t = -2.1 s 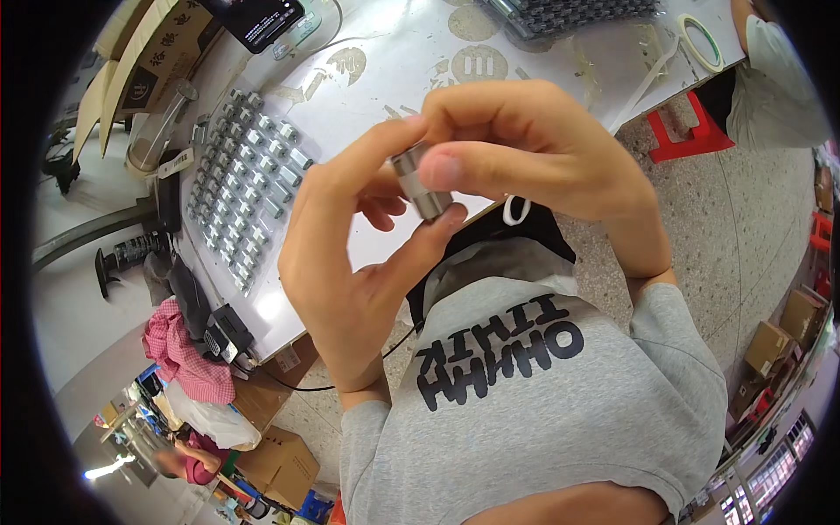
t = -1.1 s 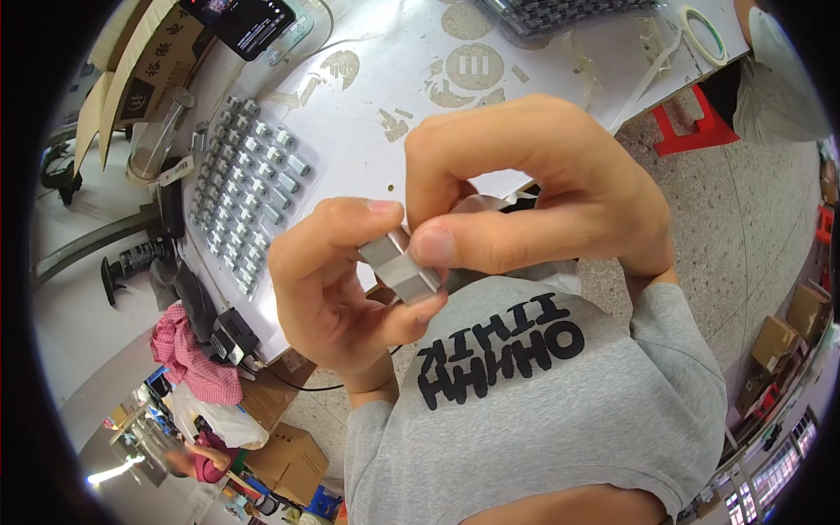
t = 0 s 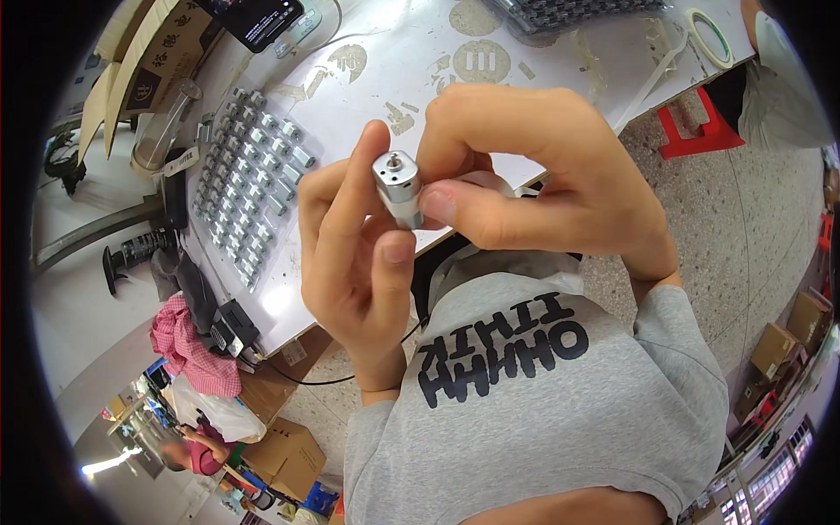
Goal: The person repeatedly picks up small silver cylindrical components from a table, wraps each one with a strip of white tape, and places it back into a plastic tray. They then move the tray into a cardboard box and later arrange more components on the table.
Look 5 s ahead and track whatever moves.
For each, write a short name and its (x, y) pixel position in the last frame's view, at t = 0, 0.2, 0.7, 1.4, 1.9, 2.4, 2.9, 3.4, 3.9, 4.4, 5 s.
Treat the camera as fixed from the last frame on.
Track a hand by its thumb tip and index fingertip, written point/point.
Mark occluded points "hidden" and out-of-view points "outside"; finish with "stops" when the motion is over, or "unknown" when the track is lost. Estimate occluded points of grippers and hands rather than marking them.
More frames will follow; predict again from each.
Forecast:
small silver cylindrical motor: (399, 189) (404, 189) (427, 219) (286, 237) (258, 230) (268, 220) hidden hidden hidden (267, 221) (267, 221)
small silver cylindrical motor: (276, 205) (276, 205) (276, 205) (276, 205) (276, 205) (276, 205) (210, 241) (201, 253) (183, 264) (369, 173) (412, 220)
strip of white tape: (648, 87) (645, 85) (570, 122) (534, 143) (497, 216) (500, 218) (531, 177) (634, 55) (635, 102) (547, 95) (497, 83)
left hand: (414, 237)/(353, 134) (441, 210)/(391, 138) (428, 242)/(443, 208) (289, 244)/(302, 224) (262, 232)/(251, 221) (275, 228)/(266, 219) (284, 205)/(271, 189) (282, 221)/(270, 212) (300, 218)/(278, 196) (380, 218)/(319, 145) (398, 259)/(313, 194)
right hand: (450, 208)/(457, 193) (456, 198)/(452, 188) (457, 227)/(454, 238) (490, 170)/(471, 184) (623, 302)/(637, 202) (586, 299)/(586, 267) (641, 215)/(650, 137) (596, 123)/(578, 122) (428, 213)/(413, 202) (350, 205)/(358, 198) (354, 264)/(391, 240)

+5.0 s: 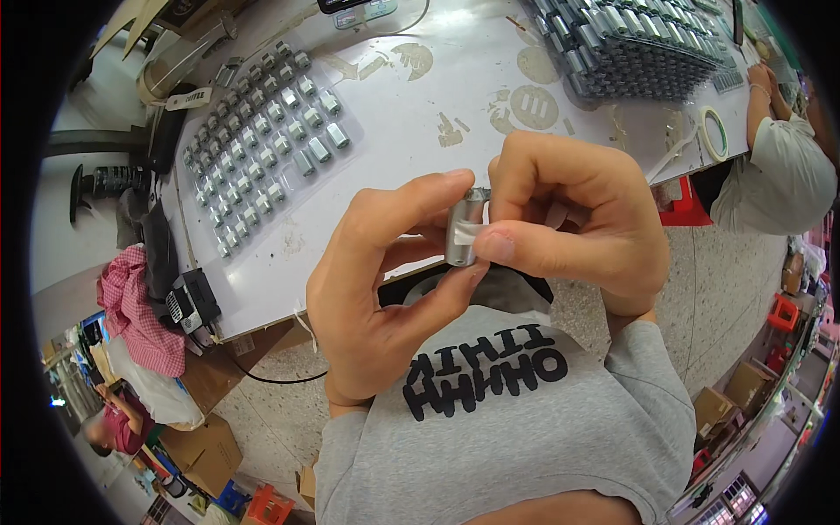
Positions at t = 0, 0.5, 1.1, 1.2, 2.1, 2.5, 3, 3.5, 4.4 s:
small silver cylindrical motor: (465, 230) (469, 235) (469, 234) (465, 245) (512, 191) (508, 221) (555, 184) (512, 203) (528, 234)
strip of white tape: (663, 163) (666, 165) (689, 185) (694, 188) (695, 193) (703, 195) (697, 192) (681, 170) (683, 170)
left hand: (479, 262)/(451, 172) (483, 262)/(457, 182) (483, 261)/(433, 188) (487, 267)/(416, 187) (486, 217)/(493, 158) (486, 241)/(453, 169) (517, 209)/(504, 147) (531, 219)/(509, 148) (558, 280)/(495, 184)
right hand: (482, 254)/(516, 241) (488, 254)/(517, 248) (488, 255)/(493, 228) (501, 266)/(495, 243) (520, 213)/(525, 192) (544, 233)/(534, 221) (534, 223)/(518, 191) (544, 224)/(540, 212) (553, 237)/(559, 228)

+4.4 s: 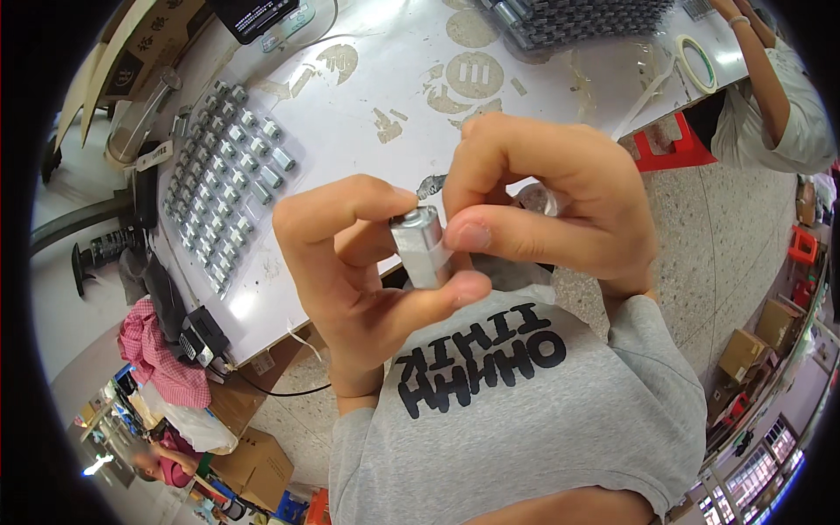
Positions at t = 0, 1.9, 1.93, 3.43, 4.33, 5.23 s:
small silver cylindrical motor: (421, 247) (415, 183) (414, 182) (414, 177) (423, 167) (434, 179)
strip of white tape: (630, 115) (633, 115) (634, 116) (633, 115) (645, 113) (650, 114)
left hand: (492, 282)/(378, 197) (429, 206)/(397, 119) (429, 205)/(395, 118) (443, 208)/(389, 128) (437, 206)/(383, 116) (450, 221)/(390, 130)
right hand: (454, 243)/(466, 229) (453, 190)/(434, 178) (453, 190)/(434, 178) (461, 182)/(464, 179) (455, 188)/(467, 162) (468, 190)/(479, 165)

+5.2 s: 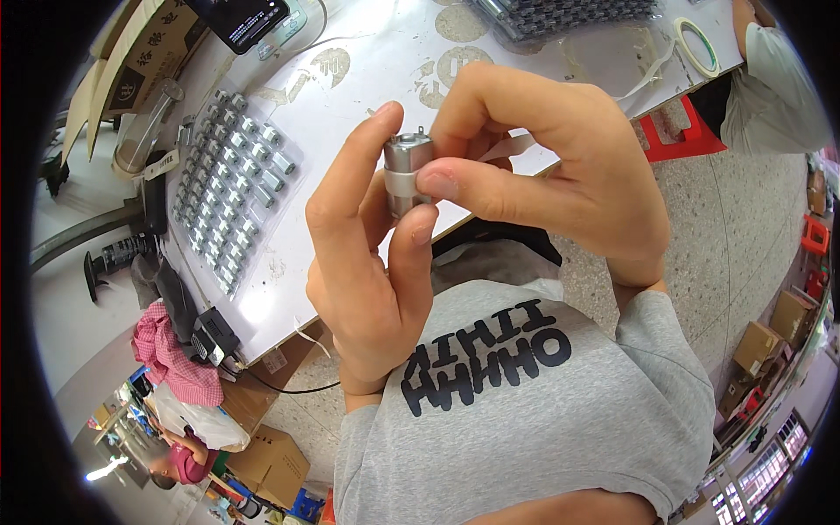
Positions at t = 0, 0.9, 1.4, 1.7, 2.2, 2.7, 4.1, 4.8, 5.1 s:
small silver cylindrical motor: (409, 175) (407, 164) (265, 232) (247, 237) (245, 209) (256, 212) stops
small silver cylindrical motor: (262, 196) (262, 196) (262, 196) (262, 196) (262, 196) (262, 196) (262, 196) (186, 259) (265, 223)
strip of white tape: (633, 92) (605, 98) (528, 145) (471, 139) (467, 148) (464, 152) (512, 122) (515, 109) (499, 174)
left hand: (420, 215)/(364, 130) (404, 176)/(432, 156) (262, 228)/(281, 219) (252, 242)/(247, 223) (250, 215)/(243, 212) (252, 213)/(239, 207) (267, 194)/(256, 184) (258, 218)/(251, 202) (300, 220)/(297, 185)
right hand: (444, 184)/(455, 159) (455, 232)/(433, 216) (542, 140)/(513, 126) (473, 151)/(451, 114) (469, 160)/(447, 113) (467, 165)/(445, 119) (477, 211)/(461, 201) (501, 244)/(476, 227) (420, 290)/(403, 269)

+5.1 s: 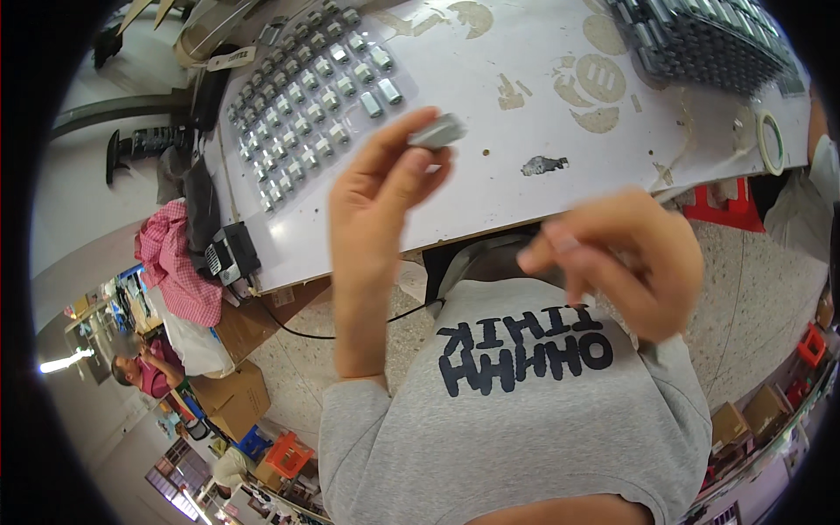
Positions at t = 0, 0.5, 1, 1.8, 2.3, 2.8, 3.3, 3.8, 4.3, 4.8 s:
small silver cylindrical motor: (436, 133) (540, 184) (549, 202) (527, 159) (534, 160) (528, 156) (546, 145) (571, 156) (574, 169) (563, 171)
strip of white tape: (676, 192) (693, 161) (700, 163) (696, 155) (699, 153) (694, 159) (699, 156) (718, 161) (716, 157) (738, 163)
left hand: (424, 150)/(426, 114) (528, 221)/(509, 153) (547, 235)/(525, 161) (518, 184)/(501, 142) (528, 185)/(521, 158) (522, 179)/(528, 150) (557, 170)/(529, 99) (562, 176)/(550, 103) (553, 187)/(563, 95) (564, 201)/(553, 129)
right hand: (564, 265)/(553, 239) (554, 233)/(567, 222) (563, 239)/(589, 237) (547, 181)/(556, 182) (560, 189)/(567, 189) (547, 176)/(563, 173) (558, 175)/(563, 165) (583, 170)/(584, 174) (577, 189)/(583, 175) (610, 188)/(610, 189)

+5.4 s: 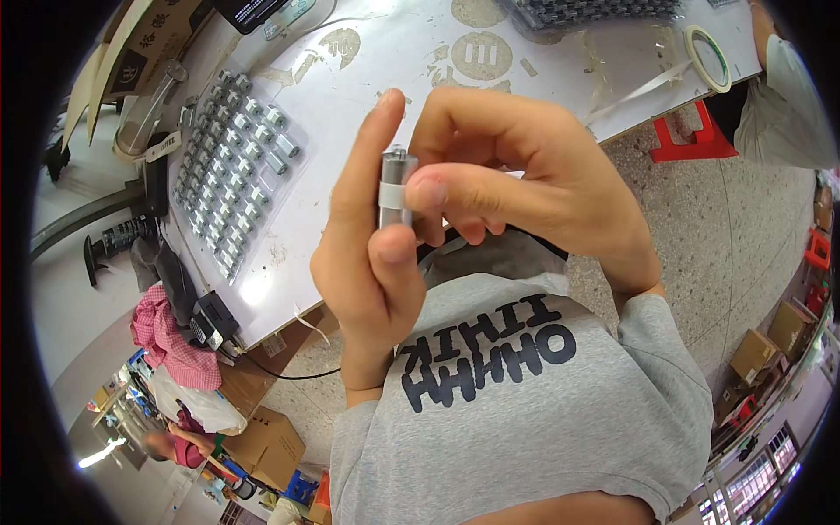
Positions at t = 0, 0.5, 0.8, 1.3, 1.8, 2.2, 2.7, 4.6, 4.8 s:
small silver cylindrical motor: (396, 190) (414, 165) (429, 176) (430, 177) (438, 179) (432, 169) (422, 189) (450, 169) (453, 162)
strip of white tape: (617, 102) (616, 91) (621, 91) (631, 92) (642, 89) (650, 94) (643, 87) (641, 74) (634, 76)
left hand: (400, 236)/(366, 111) (424, 188)/(399, 122) (439, 207)/(391, 121) (463, 199)/(403, 114) (463, 217)/(406, 115) (456, 187)/(394, 127) (461, 206)/(367, 144) (469, 203)/(424, 105) (483, 192)/(424, 88)
right hand: (416, 196)/(432, 196) (452, 185)/(461, 189) (453, 196)/(490, 193) (452, 189)/(468, 180) (472, 199)/(483, 194) (496, 203)/(503, 194) (489, 182)/(499, 178) (491, 180)/(493, 175) (486, 169)/(485, 162)

